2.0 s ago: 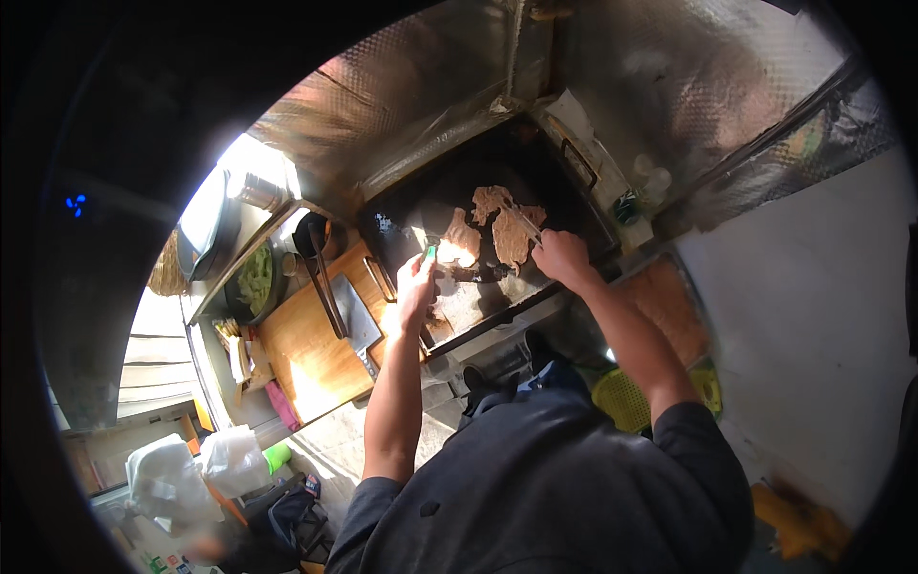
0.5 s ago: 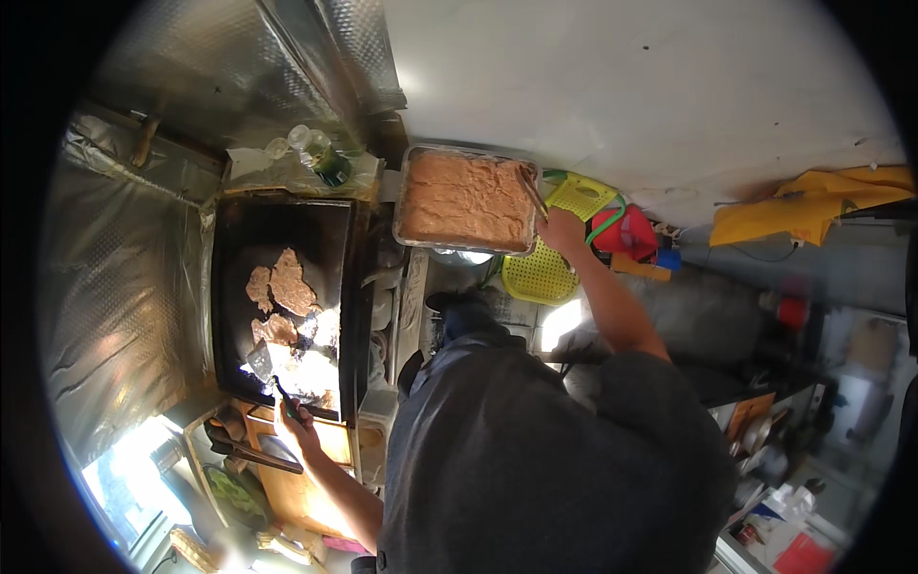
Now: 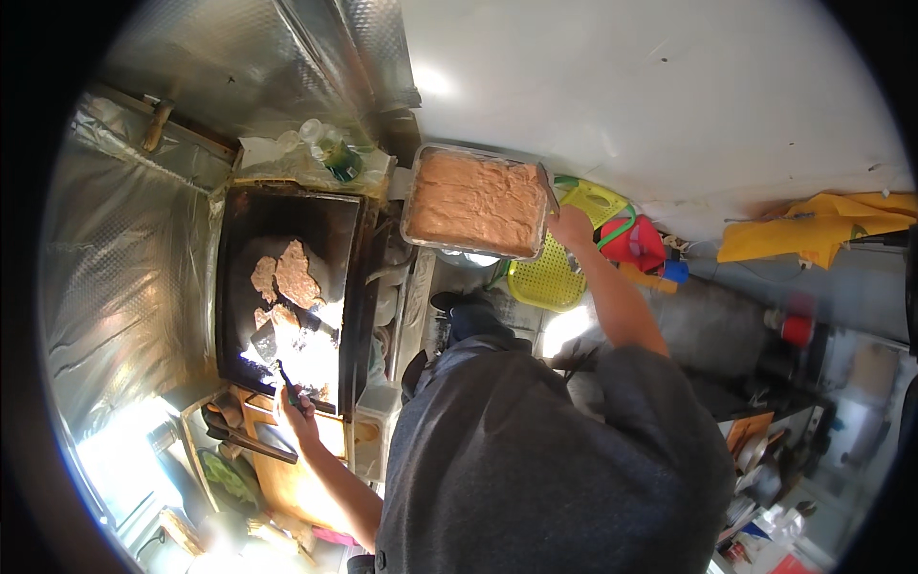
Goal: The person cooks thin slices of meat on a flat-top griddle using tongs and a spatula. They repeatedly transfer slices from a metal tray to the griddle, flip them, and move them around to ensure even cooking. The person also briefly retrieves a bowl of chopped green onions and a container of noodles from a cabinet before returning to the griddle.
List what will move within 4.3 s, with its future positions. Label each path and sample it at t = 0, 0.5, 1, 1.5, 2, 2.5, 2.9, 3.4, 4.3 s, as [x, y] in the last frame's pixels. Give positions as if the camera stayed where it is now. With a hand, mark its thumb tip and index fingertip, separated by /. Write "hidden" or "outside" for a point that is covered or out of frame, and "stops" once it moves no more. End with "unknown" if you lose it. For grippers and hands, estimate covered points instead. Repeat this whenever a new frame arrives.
metal tongs: [549, 194] [526, 194] [319, 274] [321, 298] [305, 303] [354, 244] [548, 205] [548, 195] [544, 201]
green-handled spatula: [274, 357] [279, 371] [286, 372] [294, 374] [279, 362] [262, 370] [269, 364] [273, 362] [276, 357]
small meat slice: hidden [499, 166] [288, 279] [288, 314] [293, 318] stops
left hand: [281, 387]/[288, 387] [291, 388]/[303, 388] [304, 390]/[303, 390] [313, 393]/[305, 392] [297, 379]/[293, 379] [278, 383]/[286, 379] [274, 387]/[283, 388] [281, 389]/[287, 389] [285, 382]/[291, 382]
right hand: [552, 217]/[559, 221] [537, 221]/[545, 224] [350, 274]/[361, 263] [343, 280]/[343, 271] [332, 298]/[336, 290] [386, 263]/[399, 257] [553, 231]/[562, 233] [549, 219]/[558, 222] [544, 220]/[553, 223]

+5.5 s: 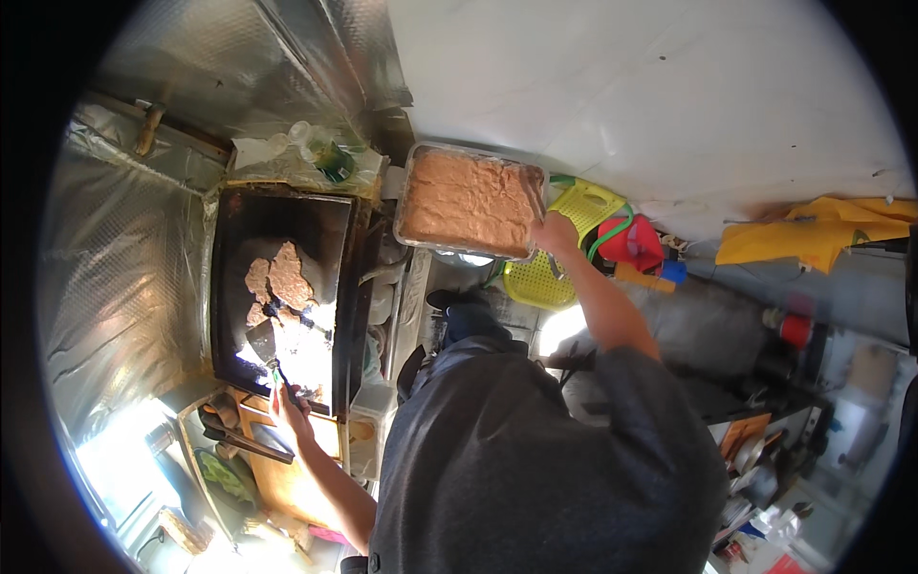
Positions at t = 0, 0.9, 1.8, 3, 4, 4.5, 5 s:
metal tongs: [538, 210] [473, 199] [271, 295] [283, 299] [272, 286] [265, 296] [264, 291]
green-handled spatula: [270, 359] [274, 373] [255, 360] [271, 352] [262, 352] [266, 373] [274, 380]
narrow meat scrap: hidden [418, 175] [252, 324] [249, 315] [247, 311] [255, 309] [254, 310]
left hand: [279, 382]/[285, 382] [282, 390]/[291, 389] [271, 361]/[280, 360] [279, 366]/[290, 364] [267, 358]/[277, 356] [279, 386]/[288, 384] [290, 395]/[296, 390]
right hand: [536, 223]/[545, 227] [488, 223]/[494, 230] [292, 279]/[296, 269] [315, 299]/[317, 293] [293, 283]/[299, 277] [285, 291]/[292, 287] [290, 293]/[297, 287]

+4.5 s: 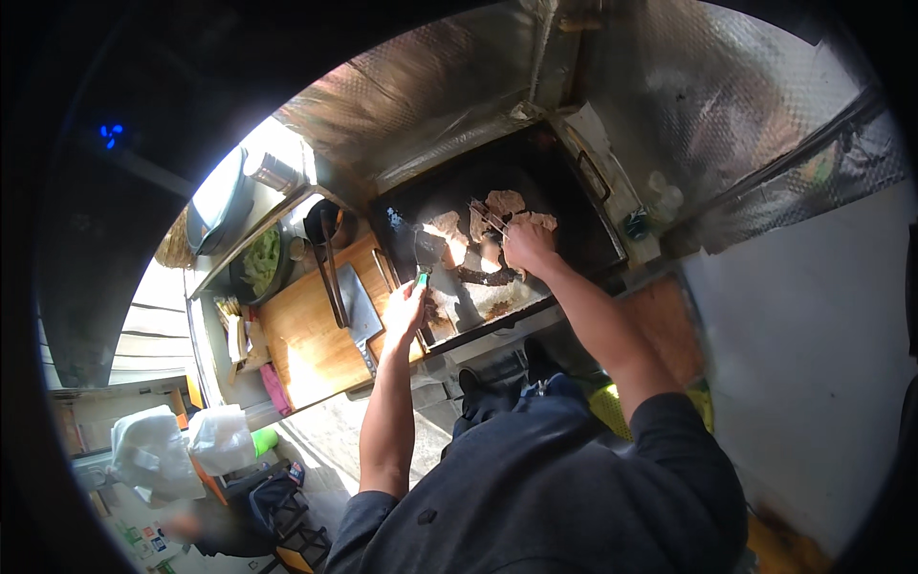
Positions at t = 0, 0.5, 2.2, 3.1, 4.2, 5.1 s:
metal tongs: [495, 222] [504, 221] [686, 359] [617, 291] [501, 246] [533, 269]
green-handled spatula: [426, 263] [425, 274] [435, 270] [442, 280] [452, 281] [479, 242]
tiny meat scrap: hidden hidden hidden [588, 241] [476, 237] hidden
left hand: [423, 283]/[429, 289] [424, 299]/[429, 301] [416, 298]/[418, 306] [441, 307]/[444, 312] [450, 301]/[457, 307] [458, 248]/[471, 245]
right hand: [514, 240]/[518, 243] [521, 249]/[526, 251] [684, 373]/[687, 379] [620, 317]/[620, 326] [528, 271]/[530, 266] [549, 290]/[560, 280]

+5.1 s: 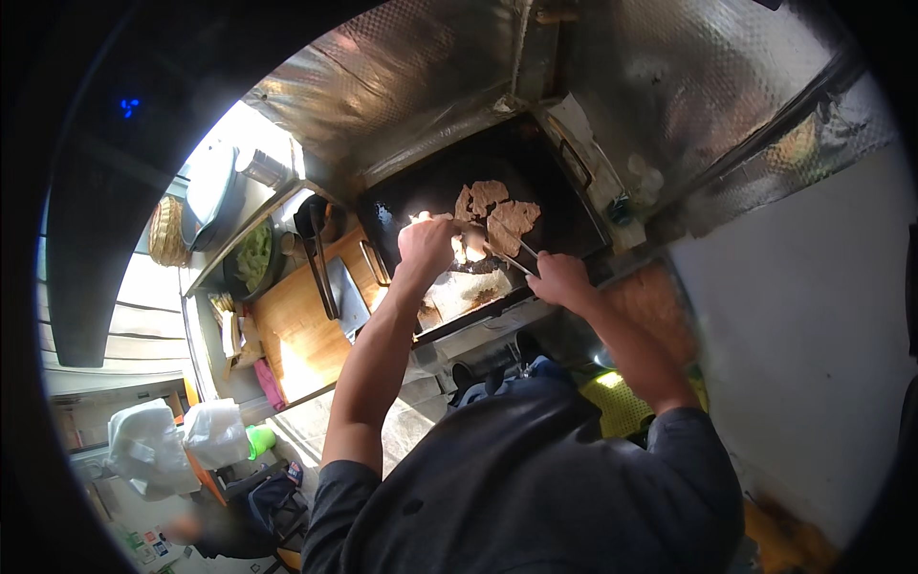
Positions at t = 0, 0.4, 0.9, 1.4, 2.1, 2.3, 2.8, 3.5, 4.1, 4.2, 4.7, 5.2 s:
metal tongs: [516, 255] [504, 235] [484, 263] [500, 251] [498, 242] [498, 245] [510, 257] [600, 126] stops
green-handled spatula: [462, 230] [431, 236] [434, 271] [421, 259] [455, 230] [455, 226] [436, 231] [399, 307] [401, 309] [401, 309] [401, 309] hidden
left hand: [441, 236]/[455, 233] [418, 252]/[426, 244] [416, 291]/[421, 284] [408, 285]/[411, 272] [435, 242]/[441, 236] [438, 238]/[445, 231] [419, 259]/[422, 240] [369, 357]/[353, 343] [406, 397]/[398, 389] [420, 413]/[413, 405] [479, 367]/[482, 362] [610, 288]/[606, 267]
right hand: [532, 275]/[544, 265] [523, 259]/[529, 259] [512, 283]/[517, 284] [524, 270]/[526, 269] [518, 265]/[526, 260] [517, 270]/[523, 270] [526, 280]/[543, 268] [600, 123]/[594, 118] [539, 282]/[535, 260] [552, 327]/[551, 313] [607, 417]/[608, 414] [644, 404]/[639, 402]

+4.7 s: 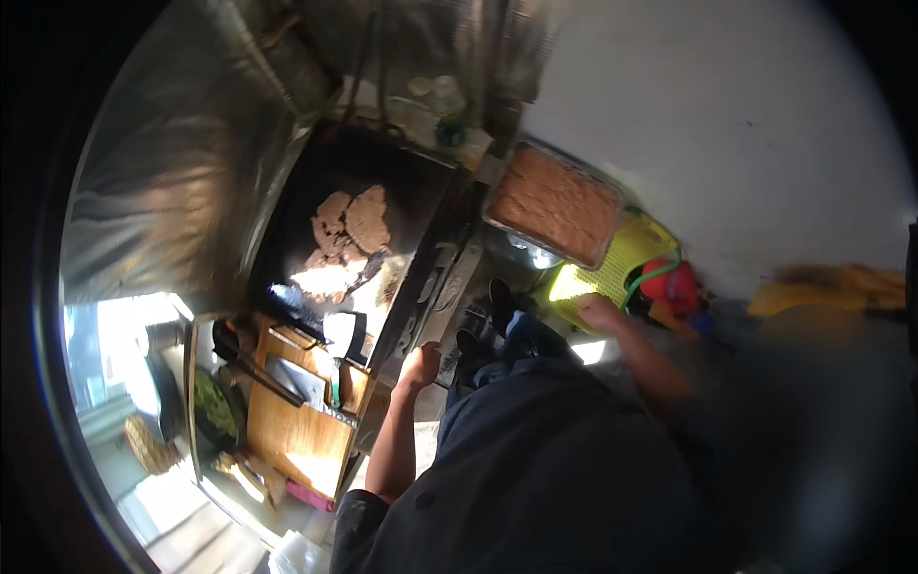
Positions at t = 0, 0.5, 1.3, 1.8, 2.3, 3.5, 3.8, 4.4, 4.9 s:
metal tray of raw meat: [554, 204] [556, 206] [655, 329] [747, 387] [750, 382] hidden hidden hidden hidden
steel cabinet door: hidden hidden [638, 431] [686, 448] [687, 424] [677, 411] [668, 435] [658, 438] [658, 438]
left hand: [438, 351]/[439, 344] [494, 203]/[479, 189] [648, 297]/[642, 293] [757, 371]/[753, 365] [755, 373]/[754, 367] [661, 456]/[658, 457] [734, 431]/[732, 431] [662, 366]/[655, 362] [692, 407]/[684, 401]
right hand: [580, 311]/[580, 307] [607, 277]/[601, 278] [682, 373]/[661, 375] [703, 445]/[685, 460] [713, 421]/[699, 426] [708, 401]/[704, 400] [696, 426]/[692, 444] [638, 393]/[625, 389] [655, 408]/[644, 407]

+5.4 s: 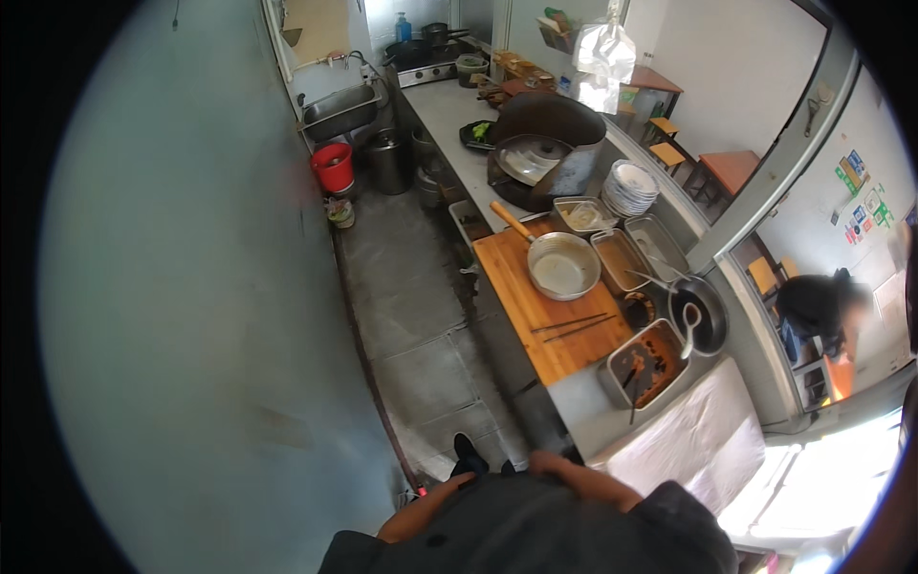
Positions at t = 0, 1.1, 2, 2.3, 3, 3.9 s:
terracotta pot lid: hidden [516, 86] [516, 86] [518, 87] [447, 102] [463, 105]
left hand: [477, 484]/[475, 484] [323, 304]/[327, 307] [515, 77]/[520, 75] [531, 82]/[534, 82] [453, 98]/[454, 98] [464, 110]/[472, 108]
right hand: [523, 471]/[529, 469] [400, 226]/[403, 233] [456, 150]/[449, 153] [462, 151]/[452, 153] [460, 149]/[453, 157] [446, 118]/[444, 123]

